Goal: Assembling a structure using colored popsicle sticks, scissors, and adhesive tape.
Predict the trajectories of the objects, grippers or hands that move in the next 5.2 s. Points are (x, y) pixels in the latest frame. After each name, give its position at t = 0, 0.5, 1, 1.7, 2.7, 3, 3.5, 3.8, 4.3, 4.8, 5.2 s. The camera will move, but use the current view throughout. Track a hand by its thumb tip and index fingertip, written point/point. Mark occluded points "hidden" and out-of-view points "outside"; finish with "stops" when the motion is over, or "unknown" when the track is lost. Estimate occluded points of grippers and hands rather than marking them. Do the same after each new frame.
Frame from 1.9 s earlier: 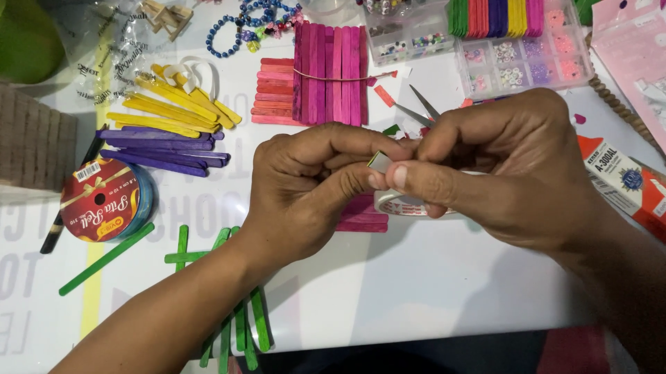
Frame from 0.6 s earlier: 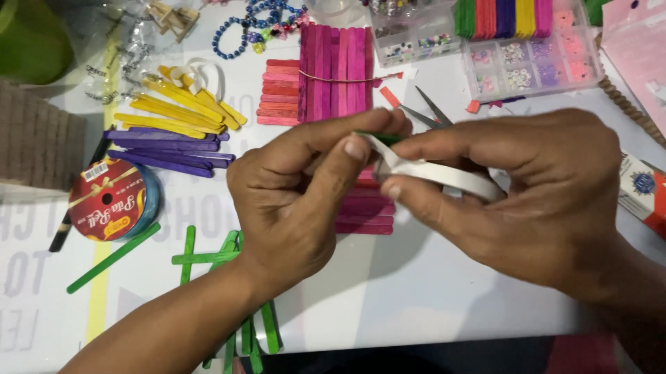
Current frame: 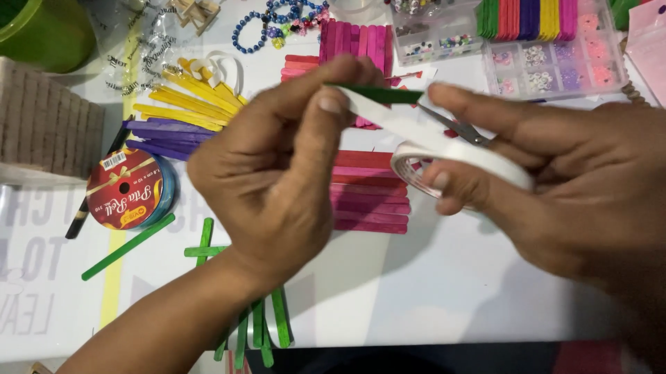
green popsicle stick: (375, 95) (378, 95) (382, 97) (378, 104) (376, 105) (376, 104) (372, 105) (370, 106) (370, 106) (394, 134) (385, 181)
roll of white adhesive tape: (461, 171) (432, 177) (464, 154) (460, 150) (457, 152) (456, 154) (455, 159) (454, 158) (454, 153) (501, 145) (486, 180)
left hand: (331, 103)/(344, 71) (323, 85)/(341, 59) (328, 87)/(345, 65) (332, 98)/(345, 74) (330, 98)/(343, 73) (326, 97)/(339, 73) (323, 93)/(341, 73) (324, 92)/(338, 73) (328, 91)/(342, 76) (390, 131)/(392, 99) (391, 182)/(383, 201)
right hand: (422, 165)/(440, 80) (432, 166)/(412, 151) (433, 126)/(446, 126) (433, 110)/(443, 119) (434, 113)/(445, 135) (435, 118)/(444, 125) (430, 121)/(438, 132) (430, 119)/(438, 130) (429, 119)/(440, 123) (453, 129)/(452, 141) (439, 178)/(442, 178)

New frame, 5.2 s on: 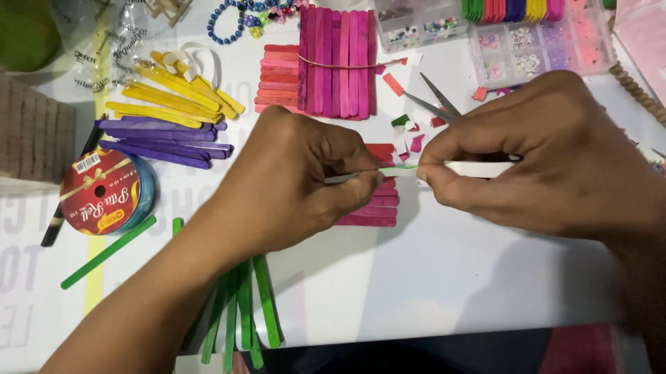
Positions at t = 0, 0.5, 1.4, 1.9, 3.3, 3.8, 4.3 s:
green popsicle stick: (366, 175) (364, 190) (377, 202) (384, 211) (390, 197) (335, 129) (321, 121)
roll of white adhesive tape: (470, 169) (461, 187) (487, 149) (530, 162) (455, 99) (374, 43) (348, 21)
left hand: (372, 175)/(365, 195) (398, 192)/(387, 218) (429, 197)/(420, 221) (436, 211)/(426, 225) (430, 201)/(435, 204) (366, 119)/(376, 125) (350, 100)/(357, 106)
right hand: (422, 170)/(425, 169) (418, 177)/(423, 182) (457, 191)/(437, 176) (471, 206)/(455, 152) (453, 153)/(450, 124) (643, 137)/(629, 128) (520, 185)/(549, 161)

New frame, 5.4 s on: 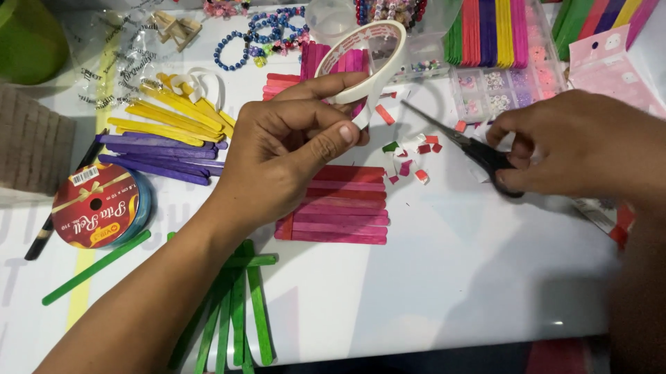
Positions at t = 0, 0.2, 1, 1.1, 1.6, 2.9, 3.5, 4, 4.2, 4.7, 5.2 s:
green popsicle stick: (331, 145) (326, 146) (304, 150) (302, 153) (312, 146) (312, 146) (321, 156) (342, 194) (329, 136) (411, 188) (457, 184)
roll of white adhesive tape: (361, 62) (361, 61) (354, 48) (352, 50) (349, 62) (349, 68) (379, 84) (418, 162) (483, 125) (492, 132) (492, 132)
scissors with black and orange handles: (470, 146) (462, 151) (488, 151) (470, 170) (421, 166) (497, 137) (458, 159) (441, 144) stops
left hand: (357, 129)/(361, 141) (353, 129)/(361, 137) (328, 117)/(337, 124) (328, 117)/(338, 121) (345, 124)/(354, 136) (341, 126)/(350, 140) (349, 150)/(360, 150) (384, 194)/(387, 203) (361, 133)/(370, 131) (411, 200)/(407, 193) (401, 201)/(391, 212)
right hand: (506, 179)/(494, 156) (498, 185)/(469, 131) (528, 230)/(483, 171) (515, 253)/(465, 189) (463, 238)/(427, 174) (530, 197)/(516, 146) (504, 176)/(499, 146) (458, 182)/(457, 171) (478, 167)/(489, 159) (407, 197)/(418, 186) (409, 188)/(419, 190)

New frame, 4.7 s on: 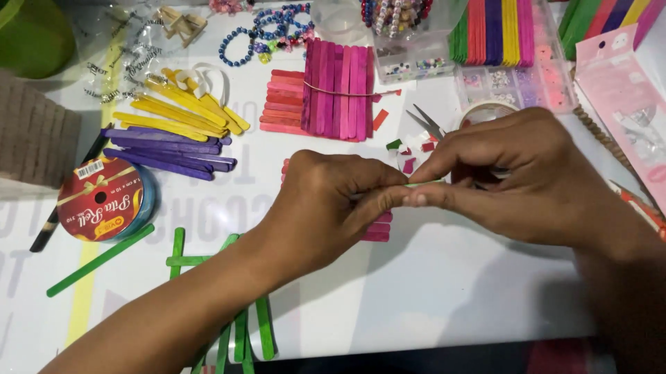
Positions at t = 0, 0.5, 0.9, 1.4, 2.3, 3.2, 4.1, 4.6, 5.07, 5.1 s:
green popsicle stick: (414, 185) (461, 181) (437, 190) (419, 175) (454, 173) (404, 201) (405, 204) (401, 164) (452, 167) (453, 166)
left hand: (415, 197)/(411, 190) (404, 197)/(394, 209) (404, 211)/(397, 222) (392, 192)/(390, 210) (406, 194)/(407, 190) (381, 203)/(379, 212) (384, 203)/(371, 212) (365, 165)/(364, 172) (402, 179)/(390, 198) (402, 178)/(393, 199)
right hand: (410, 194)/(422, 183) (412, 185)/(422, 187) (442, 194)/(449, 185) (465, 147)/(456, 118) (437, 175)/(457, 181) (424, 206)/(427, 207) (442, 211)/(475, 232) (484, 135)/(491, 109) (405, 177)/(413, 176) (409, 175)/(417, 173)

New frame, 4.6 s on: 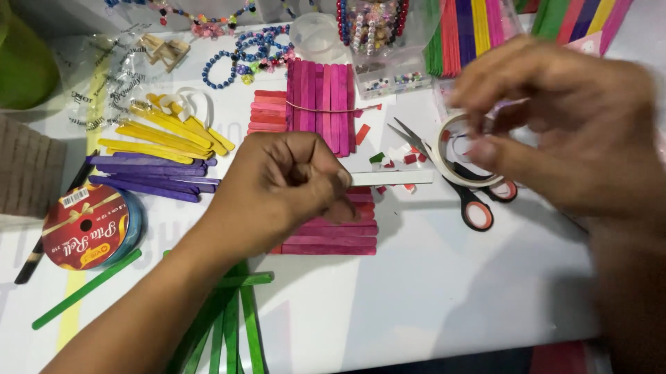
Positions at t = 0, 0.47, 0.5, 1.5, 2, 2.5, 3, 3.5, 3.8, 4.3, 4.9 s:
green popsicle stick: (380, 179) (428, 180) (429, 179) (412, 150) (402, 206) (386, 209) (382, 207) (385, 202) (386, 201) (388, 195) (393, 198)
left hand: (345, 181)/(344, 188) (379, 194)/(371, 213) (379, 193)/(373, 213) (365, 182)/(377, 188) (398, 233)/(410, 193) (389, 210)/(402, 210) (390, 205)/(384, 210) (389, 208)/(370, 216) (390, 207)/(384, 205) (386, 206)/(383, 191) (386, 211)/(387, 189)
right hand: (457, 147)/(462, 122) (384, 191)/(392, 189) (388, 189)/(395, 187) (437, 148)/(427, 138) (410, 199)/(415, 187) (414, 198)/(409, 205) (403, 200)/(400, 188) (390, 209)/(395, 190) (402, 195)/(398, 187) (396, 201)/(395, 182) (398, 195)/(405, 186)

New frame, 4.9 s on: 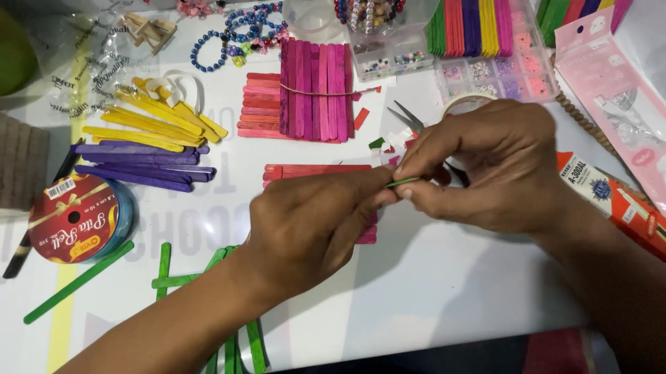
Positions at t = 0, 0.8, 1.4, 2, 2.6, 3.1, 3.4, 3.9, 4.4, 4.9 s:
green popsicle stick: (390, 185) (392, 171) (385, 179) (387, 185) (371, 172) (388, 174) (390, 182) (391, 186) stops
left hand: (383, 198)/(384, 175) (367, 175)/(384, 161) (364, 188)/(385, 168) (366, 190)/(387, 174) (370, 203)/(387, 165) (370, 180)/(381, 165) (375, 190)/(386, 169) stops
right hand: (395, 181)/(403, 171) (421, 177)/(405, 161) (413, 185)/(401, 176) (410, 192)/(402, 183) (393, 185)/(408, 176) (409, 185)/(400, 171) (412, 193)/(405, 180) (412, 195)/(405, 184) (413, 193)/(405, 183) (415, 202)/(407, 186)

